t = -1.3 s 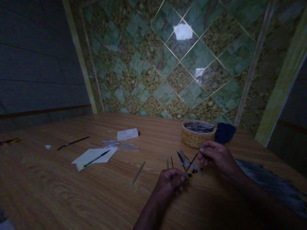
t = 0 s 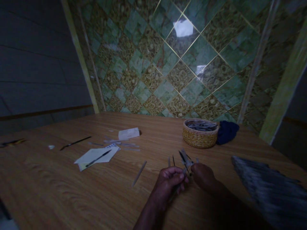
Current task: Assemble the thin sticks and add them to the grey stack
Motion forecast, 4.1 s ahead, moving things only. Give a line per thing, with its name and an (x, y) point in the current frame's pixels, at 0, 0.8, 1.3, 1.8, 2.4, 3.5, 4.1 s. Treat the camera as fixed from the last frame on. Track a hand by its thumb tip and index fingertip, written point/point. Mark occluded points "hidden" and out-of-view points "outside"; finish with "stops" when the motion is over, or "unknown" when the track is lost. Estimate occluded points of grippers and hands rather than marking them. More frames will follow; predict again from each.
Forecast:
translucent grey pen barrel: (184, 177) (185, 178) (186, 179) (189, 180) (190, 180) (190, 182) (192, 184)
small pen tip cap: hidden hidden (192, 173) (194, 174) (194, 174) (194, 176) (196, 180)
left hand: (185, 174)/(185, 176) (188, 177)/(187, 179) (189, 179)/(189, 181) (192, 182)/(194, 182) (193, 181)/(195, 182) (192, 180)/(196, 184) (195, 184)/(196, 186)
right hand: (195, 173)/(193, 175) (200, 178)/(198, 177) (194, 172)/(193, 176) (198, 174)/(194, 174) (197, 173)/(191, 173) (196, 176)/(191, 177) (198, 183)/(194, 182)

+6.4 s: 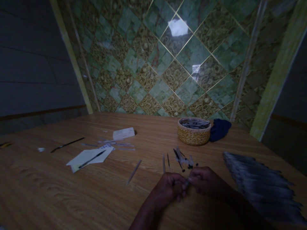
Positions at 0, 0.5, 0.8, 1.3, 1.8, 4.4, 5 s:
translucent grey pen barrel: (186, 182) (187, 182) (186, 182) (187, 181) (187, 181) hidden (226, 183)
left hand: (189, 187)/(190, 189) (189, 187)/(189, 189) (188, 188)/(188, 188) (180, 187)/(182, 192) (180, 188)/(180, 188) (183, 182)/(186, 188) (196, 165)/(194, 168)
right hand: (189, 180)/(193, 187) (188, 180)/(192, 185) (186, 176)/(191, 186) (190, 171)/(196, 180) (191, 169)/(195, 179) unknown

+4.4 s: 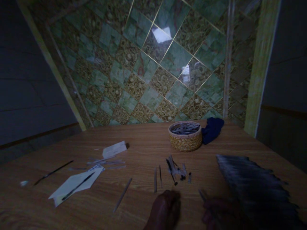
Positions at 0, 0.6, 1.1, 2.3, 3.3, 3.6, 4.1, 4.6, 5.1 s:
translucent grey pen barrel: hidden (219, 198) (224, 194) (237, 209) (237, 212) (237, 209) (235, 209) stops
small black pen end plug: hidden hidden (210, 197) outside hidden hidden hidden hidden hidden
left hand: (176, 201)/(180, 208) (190, 177)/(189, 180) (209, 204)/(211, 205) outside outside outside outside outside outside

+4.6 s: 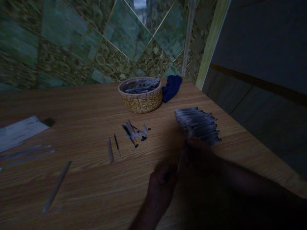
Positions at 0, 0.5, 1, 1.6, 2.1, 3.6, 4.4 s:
translucent grey pen barrel: (184, 153) (184, 153) (184, 153) (183, 154) (185, 152) (176, 161) (175, 163)
left hand: (178, 174)/(180, 173) (177, 174)/(180, 173) (177, 174)/(179, 174) (178, 174)/(180, 173) (177, 174)/(179, 176) (172, 178)/(174, 170) (171, 177)/(169, 158)
right hand: (187, 142)/(183, 147) (186, 143)/(183, 148) (186, 143)/(183, 148) (186, 142)/(183, 148) (187, 141)/(185, 144) (175, 160)/(176, 166) (172, 168)/(170, 174)

